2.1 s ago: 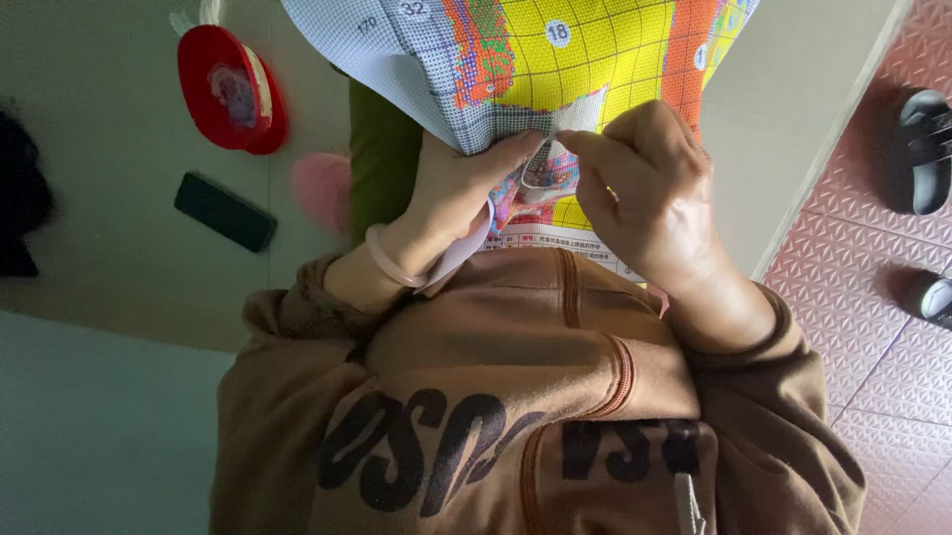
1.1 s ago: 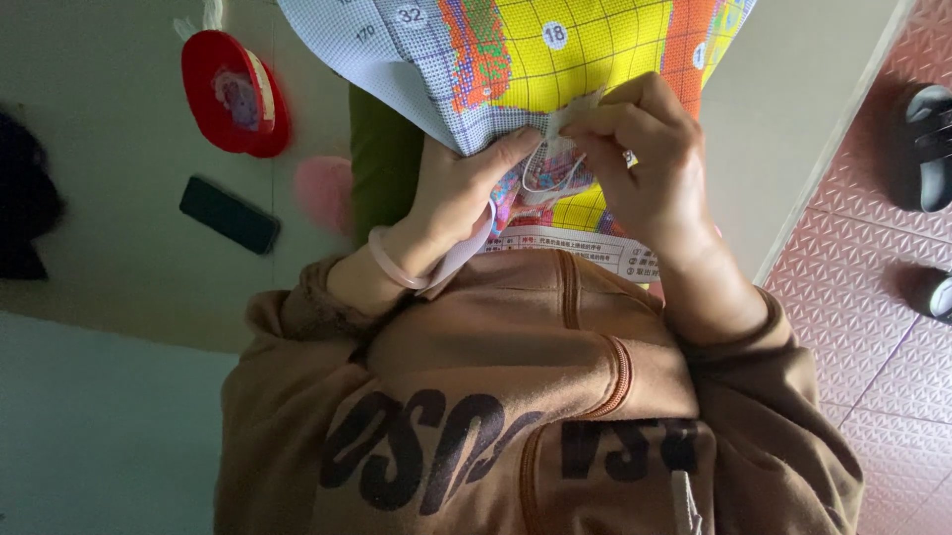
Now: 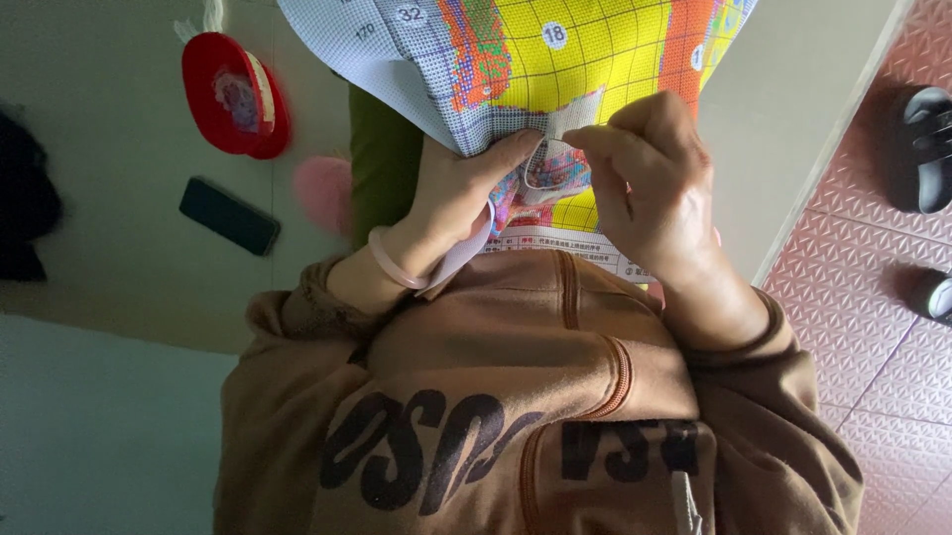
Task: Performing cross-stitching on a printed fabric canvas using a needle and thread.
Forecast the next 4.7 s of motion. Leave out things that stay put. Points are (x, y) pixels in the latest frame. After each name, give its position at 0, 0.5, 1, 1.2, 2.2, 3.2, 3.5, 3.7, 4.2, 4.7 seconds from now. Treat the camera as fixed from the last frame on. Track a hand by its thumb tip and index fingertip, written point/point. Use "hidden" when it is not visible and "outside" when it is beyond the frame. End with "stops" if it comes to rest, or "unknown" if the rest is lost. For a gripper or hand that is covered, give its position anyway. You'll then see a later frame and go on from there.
needle with white thread: (558, 138) (550, 136) (556, 138) (553, 139) (557, 164) (555, 142) stops
right hand: (595, 139)/(572, 136) (591, 142)/(562, 133) (581, 129)/(570, 130) (575, 121)/(569, 130) (574, 146)/(567, 165) (586, 141)/(568, 138) (589, 149)/(561, 135) (584, 148)/(563, 133) (580, 129)/(568, 133) (575, 124)/(566, 133)

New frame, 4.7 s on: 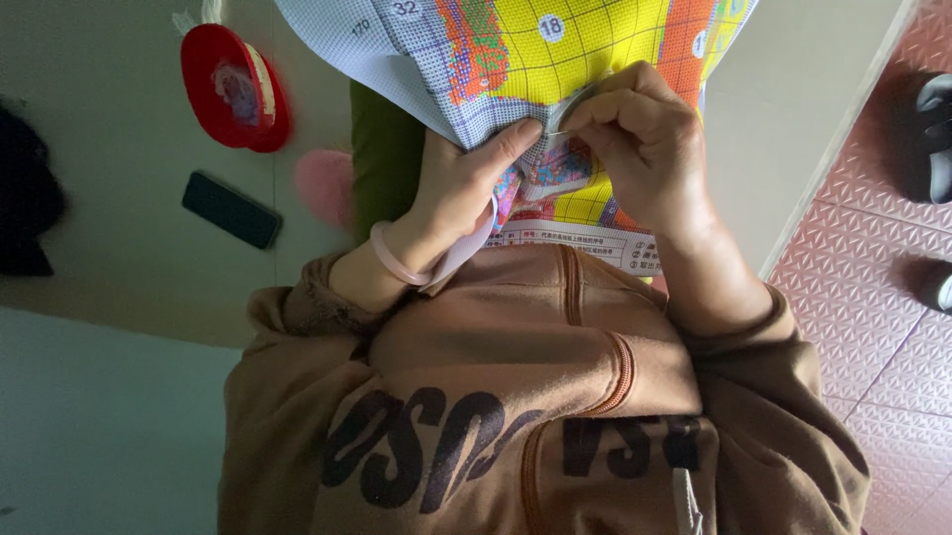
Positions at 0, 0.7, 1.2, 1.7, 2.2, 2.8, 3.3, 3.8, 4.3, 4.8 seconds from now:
needle with white thread: (556, 134) (617, 142) (673, 150) (573, 155) (549, 136) (556, 133) (555, 135) (609, 132) (678, 127) (580, 152)
left hand: (534, 124)/(513, 75) (534, 130)/(511, 108) (530, 129)/(505, 75) (530, 128)/(515, 88) (530, 130)/(518, 85) (533, 128)/(516, 83) (538, 122)/(521, 84) (537, 127)/(516, 107) (532, 128)/(515, 81) (526, 128)/(512, 86)
right hand: (576, 116)/(568, 125) (534, 134)/(539, 128) (709, 122)/(716, 140) (586, 148)/(581, 152) (589, 141)/(563, 130) (579, 121)/(573, 128) (575, 121)/(570, 125) (570, 122)/(541, 129) (722, 101)/(729, 111) (594, 144)/(589, 148)

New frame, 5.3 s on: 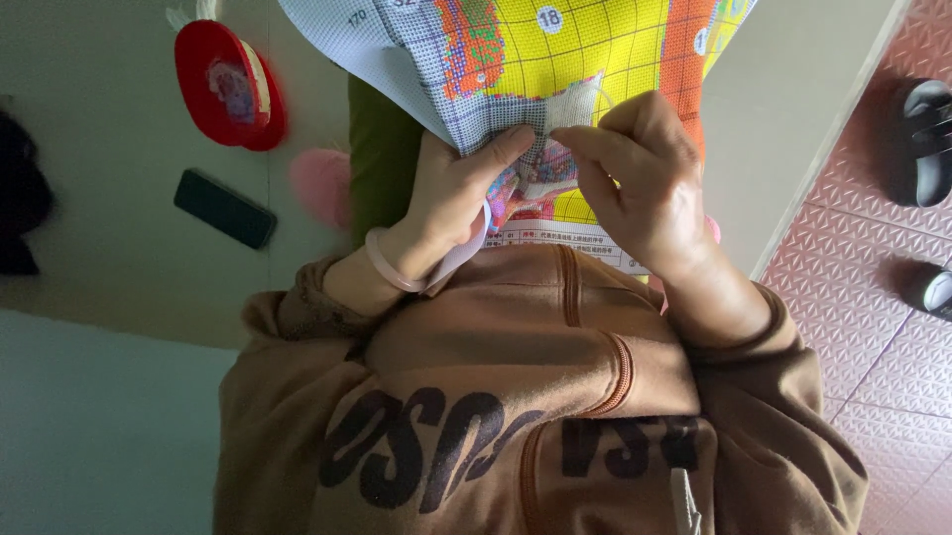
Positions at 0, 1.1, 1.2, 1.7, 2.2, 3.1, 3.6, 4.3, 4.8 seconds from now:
needle with white thread: (546, 135) (556, 138) (557, 138) (552, 139) (546, 137) (558, 138) (549, 138) (607, 237) (575, 199)
right hand: (581, 140)/(561, 128) (580, 132)/(578, 129) (582, 132)/(578, 130) (584, 143)/(565, 136) (576, 147)/(560, 134) (576, 123)/(570, 130) (569, 131)/(563, 129) (662, 253)/(646, 267) (597, 182)/(590, 193)

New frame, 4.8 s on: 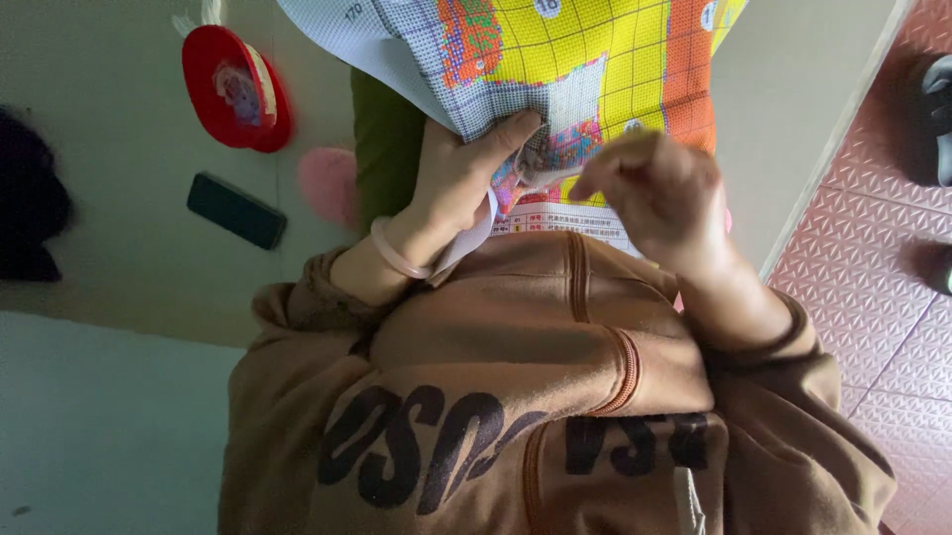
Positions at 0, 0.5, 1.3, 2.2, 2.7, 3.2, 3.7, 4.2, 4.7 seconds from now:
needle with white thread: (576, 184) (552, 124) (558, 125) (546, 129) (582, 160) (566, 208) (551, 128) (549, 126) (558, 132)
left hand: (531, 118)/(512, 70) (532, 119)/(516, 73) (537, 120)/(516, 72) (538, 126)/(519, 90) (533, 125)/(509, 75) (537, 116)/(517, 71) (533, 123)/(515, 75) stops
right hand: (597, 166)/(591, 177) (595, 136)/(564, 124) (582, 112)/(569, 120) (566, 120)/(563, 114) (606, 151)/(608, 166) (584, 190)/(583, 201) (580, 133)/(563, 129) (581, 134)/(559, 123) (587, 131)/(574, 127)

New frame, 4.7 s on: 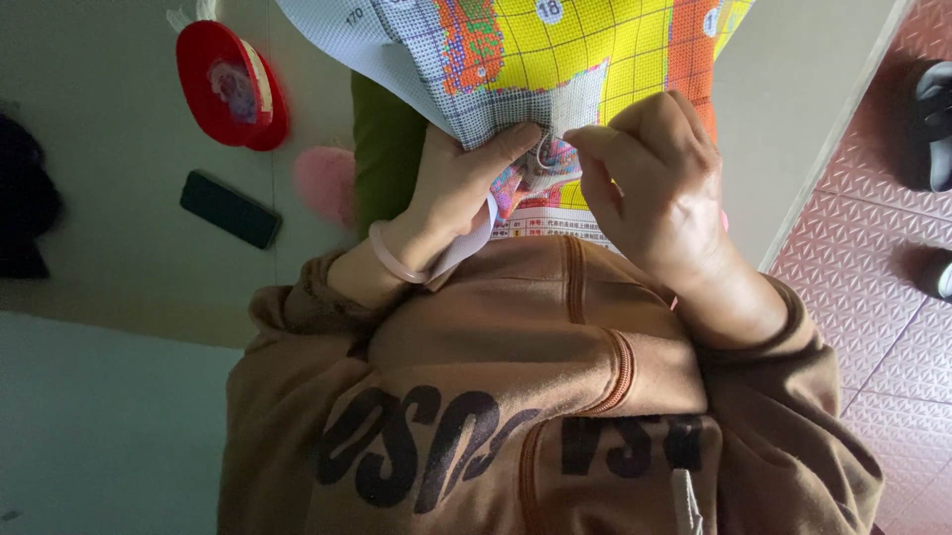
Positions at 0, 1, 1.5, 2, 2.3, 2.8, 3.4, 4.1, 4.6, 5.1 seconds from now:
needle with white thread: (559, 137) (557, 132) (556, 136) (545, 137) (549, 196) (556, 305) (554, 135) (558, 140) (559, 140) (544, 144)
left hand: (535, 130)/(517, 84) (537, 130)/(524, 83) (536, 123)/(521, 80) (534, 130)/(524, 95) (534, 133)/(512, 109) (545, 125)/(528, 92) (536, 135)/(517, 91) (541, 138)/(525, 96) (537, 133)/(518, 86) (540, 136)/(523, 104)
right hand: (588, 136)/(575, 132) (583, 125)/(577, 129) (579, 122)/(570, 129) (561, 131)/(562, 122) (545, 143)/(538, 148) (567, 299)/(550, 299) (584, 146)/(569, 137) (578, 140)/(576, 138) (584, 124)/(573, 132) (568, 131)/(580, 132)

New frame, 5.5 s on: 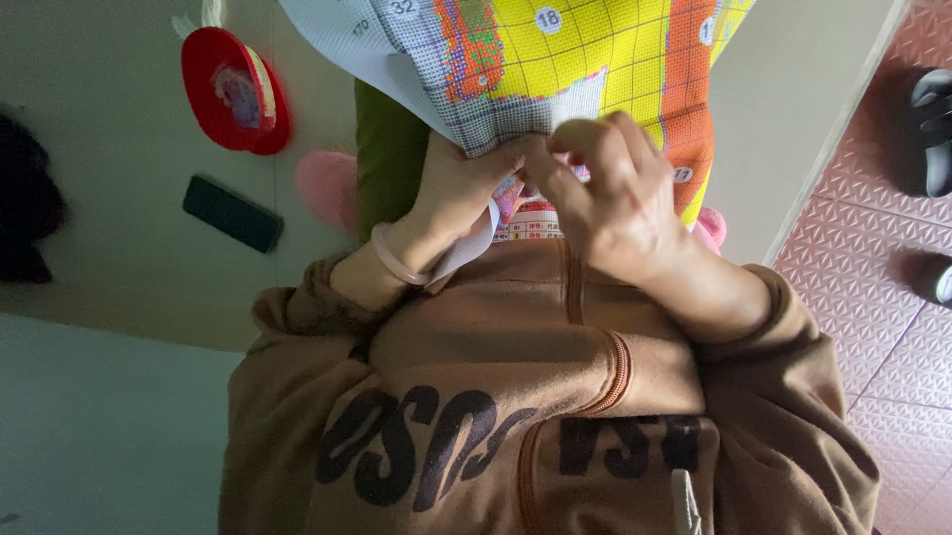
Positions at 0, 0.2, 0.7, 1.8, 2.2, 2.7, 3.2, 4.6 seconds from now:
needle with white thread: (560, 155) (569, 159) (628, 115) (555, 146) (558, 148) (545, 150) (567, 148) (550, 138)
left hand: (534, 144)/(515, 137) (537, 142)/(521, 99) (532, 136)/(510, 86) (535, 145)/(520, 97) (537, 141)/(525, 106) (540, 141)/(525, 105) (541, 141)/(523, 96) (537, 135)/(523, 92)
right hand: (534, 146)/(539, 134) (611, 146)/(621, 147) (674, 89)/(675, 113) (577, 143)/(574, 138) (581, 131)/(572, 138) (568, 135)/(575, 144) (583, 137)/(590, 150) (581, 148)/(564, 139)

